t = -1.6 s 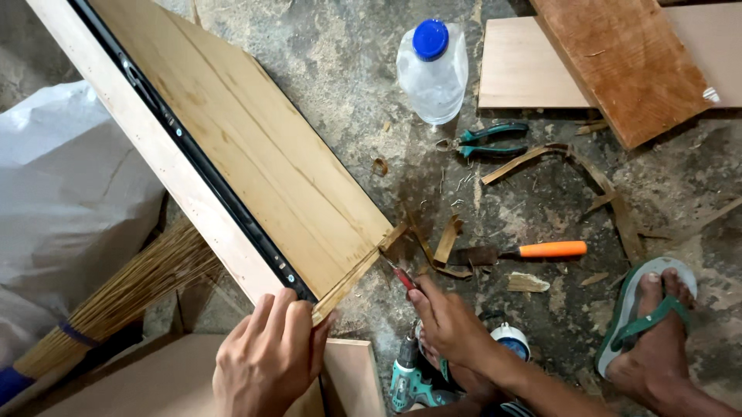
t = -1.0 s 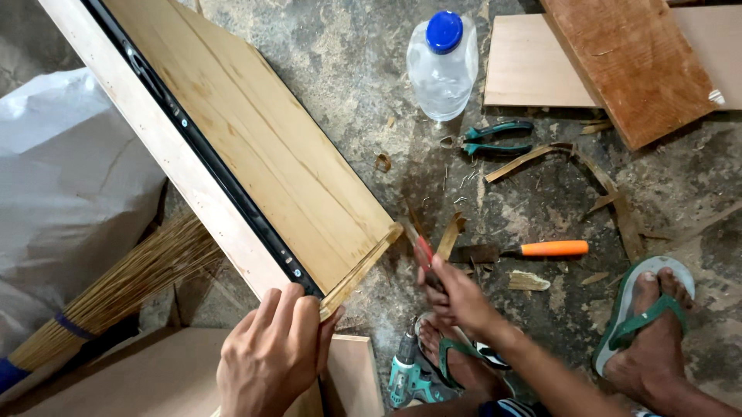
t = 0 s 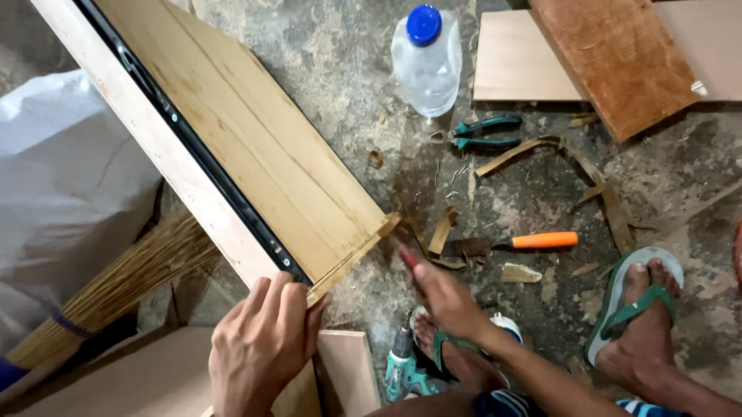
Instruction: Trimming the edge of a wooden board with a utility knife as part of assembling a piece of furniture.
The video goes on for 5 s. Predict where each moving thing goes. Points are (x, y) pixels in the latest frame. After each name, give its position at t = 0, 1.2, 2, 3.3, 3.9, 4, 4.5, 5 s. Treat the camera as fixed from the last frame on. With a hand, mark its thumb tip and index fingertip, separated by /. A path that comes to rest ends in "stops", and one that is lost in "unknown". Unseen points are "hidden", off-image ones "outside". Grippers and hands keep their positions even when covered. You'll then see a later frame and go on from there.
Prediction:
red utility knife: (407, 256) (397, 261) (404, 250) (406, 247) (397, 244) (398, 240) (403, 251) (395, 240)
right hand: (419, 269)/(412, 293) (411, 278)/(409, 296) (413, 247)/(410, 278) (420, 261)/(417, 285) (403, 258)/(408, 269) (409, 250)/(409, 270) (410, 265)/(417, 279) (403, 251)/(406, 264)

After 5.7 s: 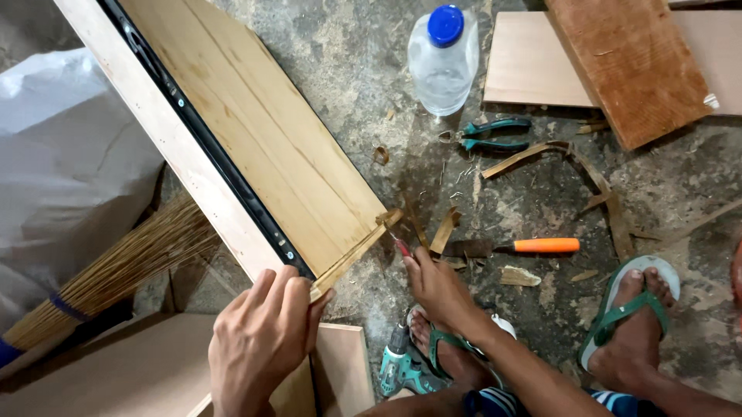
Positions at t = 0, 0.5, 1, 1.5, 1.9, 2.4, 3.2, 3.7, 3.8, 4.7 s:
red utility knife: (402, 247) (419, 234) (409, 246) (406, 238) (418, 234) (406, 242) (409, 244) (419, 256) (400, 255) (441, 240)
wooden drawer with black slide rail: (230, 133) (231, 129) (258, 126) (261, 120) (262, 132) (260, 122) (261, 126) (257, 128) (251, 113) (264, 143)
left hand: (323, 292)/(294, 310) (326, 288)/(301, 305) (333, 290)/(307, 306) (333, 289)/(310, 302) (341, 290)/(306, 309) (332, 287)/(308, 301) (338, 287)/(309, 304) (331, 286)/(307, 297) (322, 283)/(307, 300) (334, 289)/(303, 311)
right hand: (407, 261)/(414, 272) (428, 245)/(424, 267) (417, 259)/(419, 273) (411, 251)/(418, 259) (427, 240)/(421, 266) (412, 255)/(412, 264) (416, 258)/(415, 273) (415, 253)/(414, 251) (406, 270)/(398, 255) (448, 247)/(434, 267)

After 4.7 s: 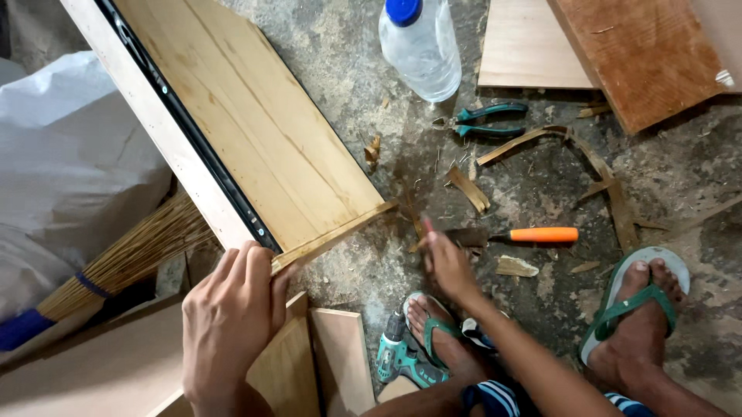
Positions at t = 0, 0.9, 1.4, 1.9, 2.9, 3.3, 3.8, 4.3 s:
red utility knife: (427, 227) (391, 228) (396, 229) (390, 224) stops
wooden drawer with black slide rail: (223, 123) (232, 106) (233, 110) (234, 105) (231, 96) (228, 103) (226, 106) (221, 105)
left hand: (292, 263)/(262, 282) (300, 252)/(272, 268) (301, 259)/(275, 275) (299, 256)/(276, 270) (298, 254)/(274, 266) (297, 249)/(272, 263) (293, 251)/(268, 271) (290, 250)/(271, 266)
right hand: (433, 234)/(420, 254) (396, 238)/(393, 241) (401, 237)/(396, 245) (397, 233)/(397, 240) (397, 235)/(399, 238) (396, 228)/(396, 232) (397, 236)/(394, 247) (391, 234)/(396, 236)

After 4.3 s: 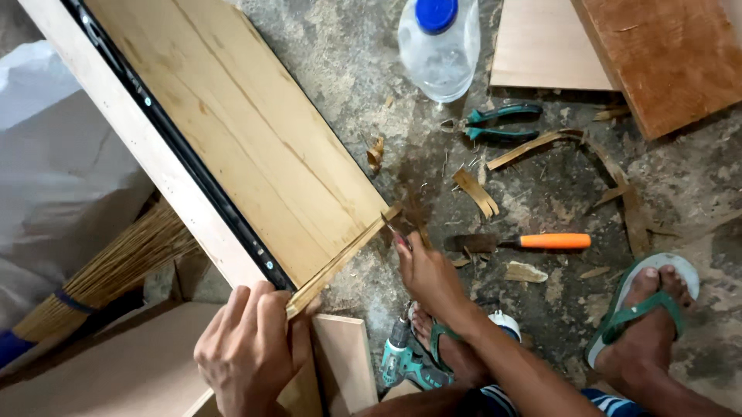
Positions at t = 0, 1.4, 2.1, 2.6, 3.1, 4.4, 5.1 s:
red utility knife: (398, 237) (394, 226) (398, 235) (416, 216) (403, 237) (406, 222) (401, 233)
wooden drawer with black slide rail: (215, 133) (198, 140) (203, 137) (203, 125) (222, 127) (214, 135) (219, 127)
left hand: (303, 300)/(282, 316) (298, 300)/(270, 325) (303, 298)/(273, 317) (288, 295)/(276, 308) (303, 301)/(282, 314) (303, 306)/(278, 320) (306, 298)/(282, 308)
right hand: (400, 250)/(404, 249) (399, 239)/(401, 252) (402, 247)/(403, 256) (415, 221)/(409, 237) (407, 248)/(409, 257) (410, 229)/(408, 246) (407, 243)/(409, 250)

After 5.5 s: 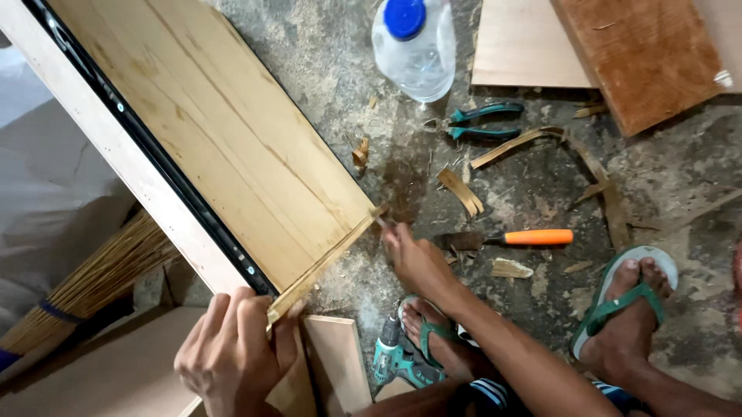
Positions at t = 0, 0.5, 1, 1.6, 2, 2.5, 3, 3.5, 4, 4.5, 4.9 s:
wooden drawer with black slide rail: (194, 137) (185, 146) (190, 152) (188, 147) (191, 151) (194, 144) (202, 140) (200, 148) (190, 154) (184, 142) (189, 159)
left hand: (293, 307)/(265, 321) (283, 306)/(256, 324) (287, 313)/(255, 333) (282, 313)/(255, 328) (286, 311)/(256, 328) (283, 307)/(261, 319) (292, 303)/(264, 317) (291, 305)/(261, 321) (288, 311)/(256, 330) (278, 304)/(254, 317) (284, 308)/(255, 327)
right hand: (394, 237)/(397, 239) (394, 244)/(395, 254) (389, 239)/(392, 246) (395, 230)/(398, 245) (394, 245)/(390, 253) (393, 239)/(393, 243) (393, 238)/(396, 242) (392, 238)/(394, 245) (397, 234)/(398, 252) (387, 236)/(391, 242) (395, 231)/(391, 253)

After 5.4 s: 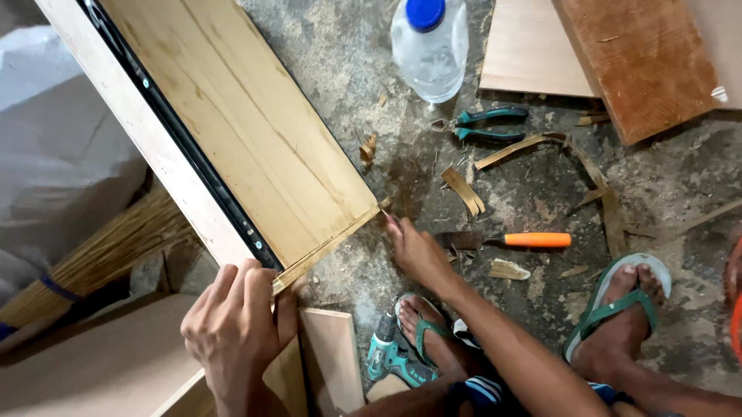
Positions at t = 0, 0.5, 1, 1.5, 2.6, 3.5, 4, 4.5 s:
red utility knife: (391, 219) (406, 209) (388, 218) (394, 219) (390, 218) (469, 205) stops
wooden drawer with black slide rail: (213, 124) (218, 137) (206, 139) (213, 157) (201, 141) (161, 193) (162, 249) (171, 250)
clear plastic bottle with blue cap: (429, 47) (429, 47) (429, 47) (429, 47) (429, 47) (429, 47) (403, 70) (452, 121)
left hand: (291, 278)/(267, 295) (294, 287)/(264, 304) (288, 285)/(261, 302) (287, 289)/(257, 311) (288, 283)/(259, 304) (276, 298)/(247, 313) (269, 317)/(243, 317) (269, 314)/(245, 317)
right hand: (393, 231)/(394, 237) (411, 217)/(405, 240) (391, 231)/(393, 240) (400, 226)/(397, 251) (393, 226)/(394, 240) (433, 151)/(510, 65) (386, 140)/(383, 59) (455, 172)/(417, 139)

